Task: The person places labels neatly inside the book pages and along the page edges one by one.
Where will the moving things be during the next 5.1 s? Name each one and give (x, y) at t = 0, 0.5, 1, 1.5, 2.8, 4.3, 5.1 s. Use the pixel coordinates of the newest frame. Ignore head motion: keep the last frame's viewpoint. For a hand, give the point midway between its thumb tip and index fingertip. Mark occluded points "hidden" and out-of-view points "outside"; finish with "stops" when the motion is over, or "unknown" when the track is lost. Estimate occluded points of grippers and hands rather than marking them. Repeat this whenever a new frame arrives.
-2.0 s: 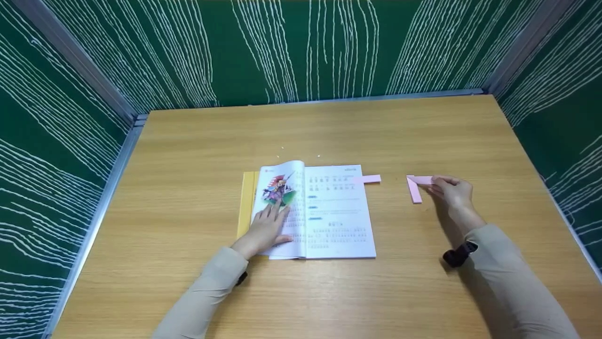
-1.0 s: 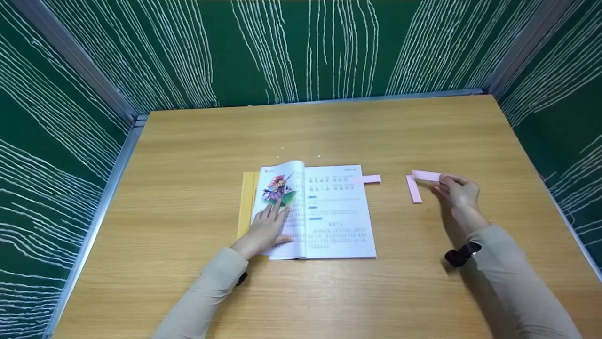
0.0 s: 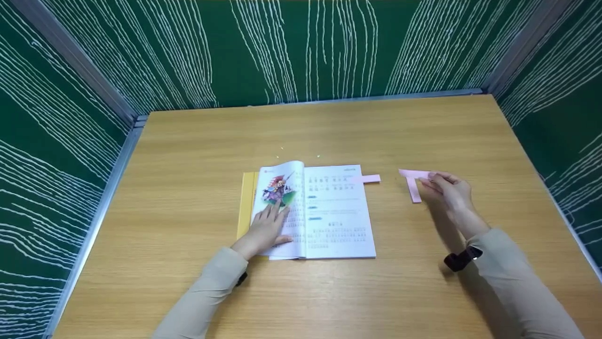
pink sticky label: (416, 174) (408, 176) (398, 181) (388, 189) (367, 197) stops
right hand: (441, 173) (436, 174) (427, 176) (412, 185) (390, 192) (388, 193) (394, 189)

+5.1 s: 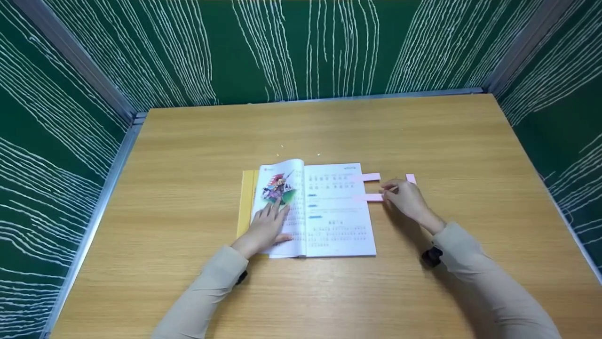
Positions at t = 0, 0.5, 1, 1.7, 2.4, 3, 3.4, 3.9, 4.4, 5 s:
right hand: (394, 187) (381, 196) (375, 206) (369, 208) (364, 208) (367, 212) (375, 206) (400, 198) (415, 189) (423, 192)

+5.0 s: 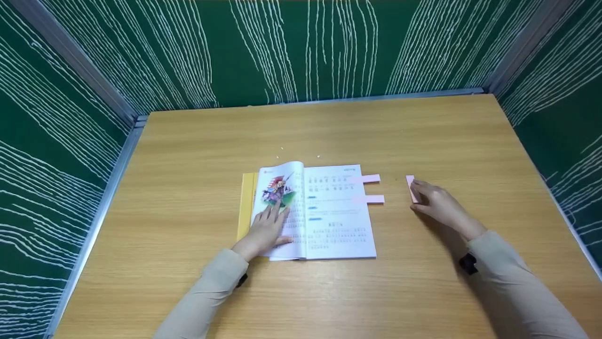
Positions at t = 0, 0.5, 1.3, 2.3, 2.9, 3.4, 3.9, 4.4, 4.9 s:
pink sticky label: (412, 188) (412, 188) (413, 189) (412, 185) (412, 182) (414, 182) (418, 181) (419, 179) (421, 178)
right hand: (423, 193) (426, 196) (426, 194) (428, 186) (427, 182) (432, 180) (438, 178) (441, 177) (445, 175)

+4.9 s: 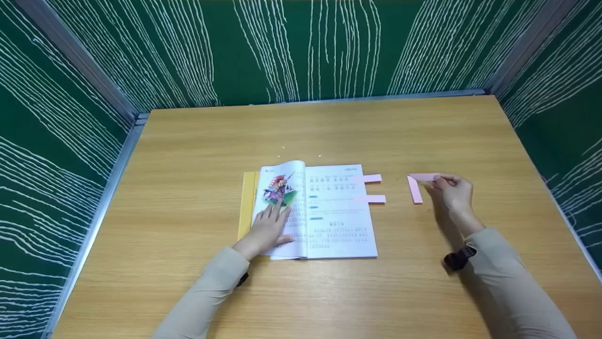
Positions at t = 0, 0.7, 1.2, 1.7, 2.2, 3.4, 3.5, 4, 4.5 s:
pink sticky label: (424, 177) (425, 175) (419, 177) (403, 178) (399, 185) (379, 203) (377, 205) (373, 212) (371, 215)
right hand: (447, 175) (448, 174) (443, 176) (433, 181) (426, 186) (403, 200) (402, 202) (398, 209) (394, 210)

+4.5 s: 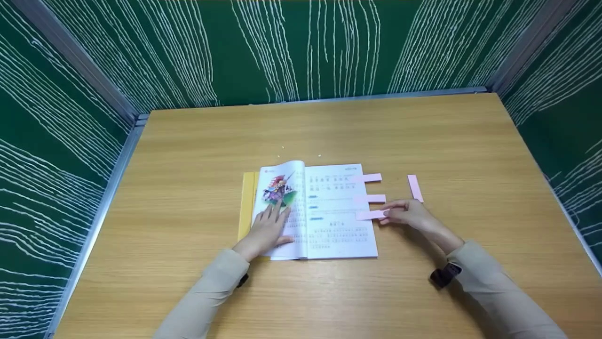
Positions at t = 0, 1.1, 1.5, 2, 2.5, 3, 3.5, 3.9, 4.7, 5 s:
right hand: (394, 210) (397, 209) (398, 204) (383, 214) (376, 228) unknown

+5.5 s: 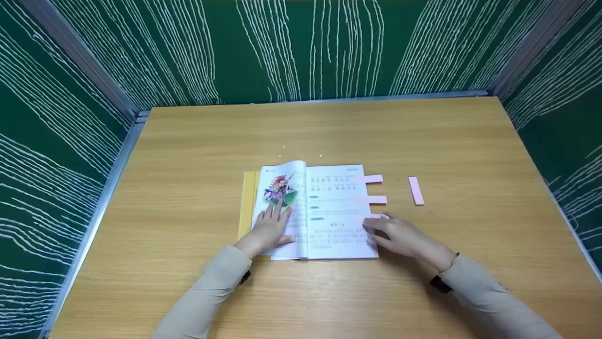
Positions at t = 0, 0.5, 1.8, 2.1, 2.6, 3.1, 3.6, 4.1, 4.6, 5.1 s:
right hand: (378, 228) (399, 211) (427, 195) (428, 194) (430, 198) (430, 198) (430, 197) (430, 192) (430, 187) (431, 185)

